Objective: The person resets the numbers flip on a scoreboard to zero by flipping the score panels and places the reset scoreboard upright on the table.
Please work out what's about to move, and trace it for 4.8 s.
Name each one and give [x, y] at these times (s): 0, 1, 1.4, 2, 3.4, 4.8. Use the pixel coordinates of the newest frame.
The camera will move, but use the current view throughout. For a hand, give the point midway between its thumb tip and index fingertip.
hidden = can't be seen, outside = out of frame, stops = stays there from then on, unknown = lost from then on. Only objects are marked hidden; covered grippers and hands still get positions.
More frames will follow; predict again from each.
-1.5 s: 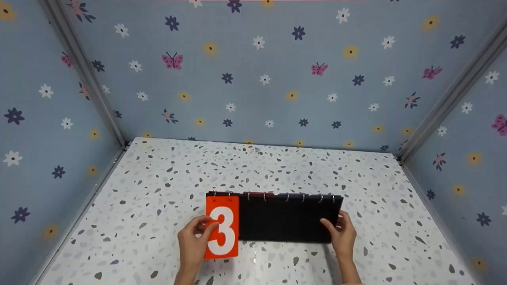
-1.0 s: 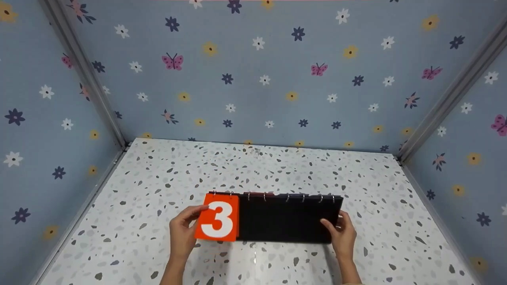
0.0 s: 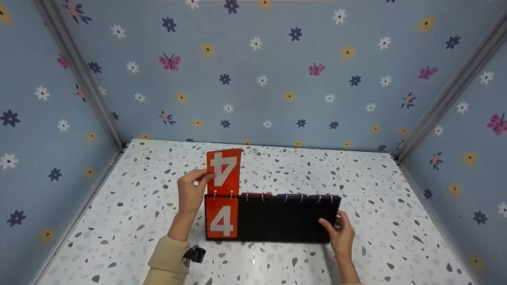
left hand: [208, 169] [202, 174] [201, 196] [207, 212] [205, 214] [209, 165]

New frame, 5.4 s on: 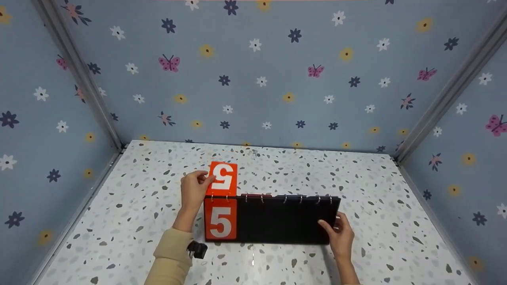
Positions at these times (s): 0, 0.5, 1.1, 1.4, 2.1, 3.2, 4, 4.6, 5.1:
left hand: [206, 171] [198, 179] [202, 210] [205, 214] [205, 215] [200, 211] [204, 175] [207, 166] [206, 170]

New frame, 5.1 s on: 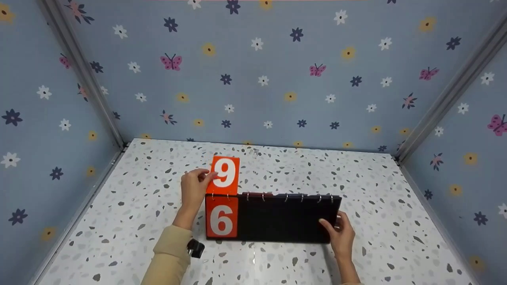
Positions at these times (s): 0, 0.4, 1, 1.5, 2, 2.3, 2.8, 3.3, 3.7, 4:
left hand: [208, 168] [203, 172] [206, 199] [209, 209] [207, 210] [205, 210] [203, 208] [204, 196] [204, 179] [206, 171]

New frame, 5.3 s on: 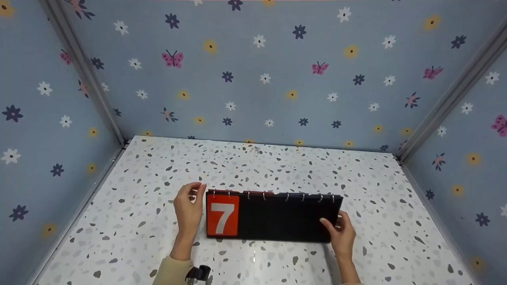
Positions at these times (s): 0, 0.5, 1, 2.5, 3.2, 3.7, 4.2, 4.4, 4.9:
left hand: [198, 181] [207, 202] [210, 209] [200, 198] [207, 167] [210, 164] [207, 169] [202, 172] [201, 192]

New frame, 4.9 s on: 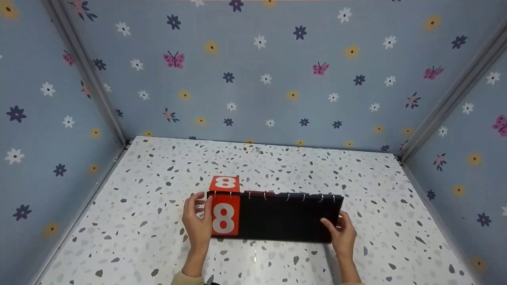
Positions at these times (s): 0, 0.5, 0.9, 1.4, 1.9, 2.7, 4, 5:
left hand: [203, 192] [209, 208] [209, 210] [205, 212] [201, 209] [207, 167] [200, 182] [211, 211]

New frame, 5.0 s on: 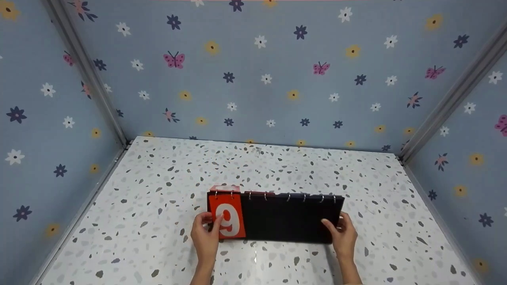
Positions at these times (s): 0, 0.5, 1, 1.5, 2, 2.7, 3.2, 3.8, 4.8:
left hand: [212, 211] [203, 208] [202, 191] [209, 165] [211, 165] [212, 183] [208, 204] [212, 193] [213, 190]
right hand: [322, 212] [322, 211] [323, 212] [322, 212] [322, 212] [323, 212] [322, 212] [319, 221] [326, 233]

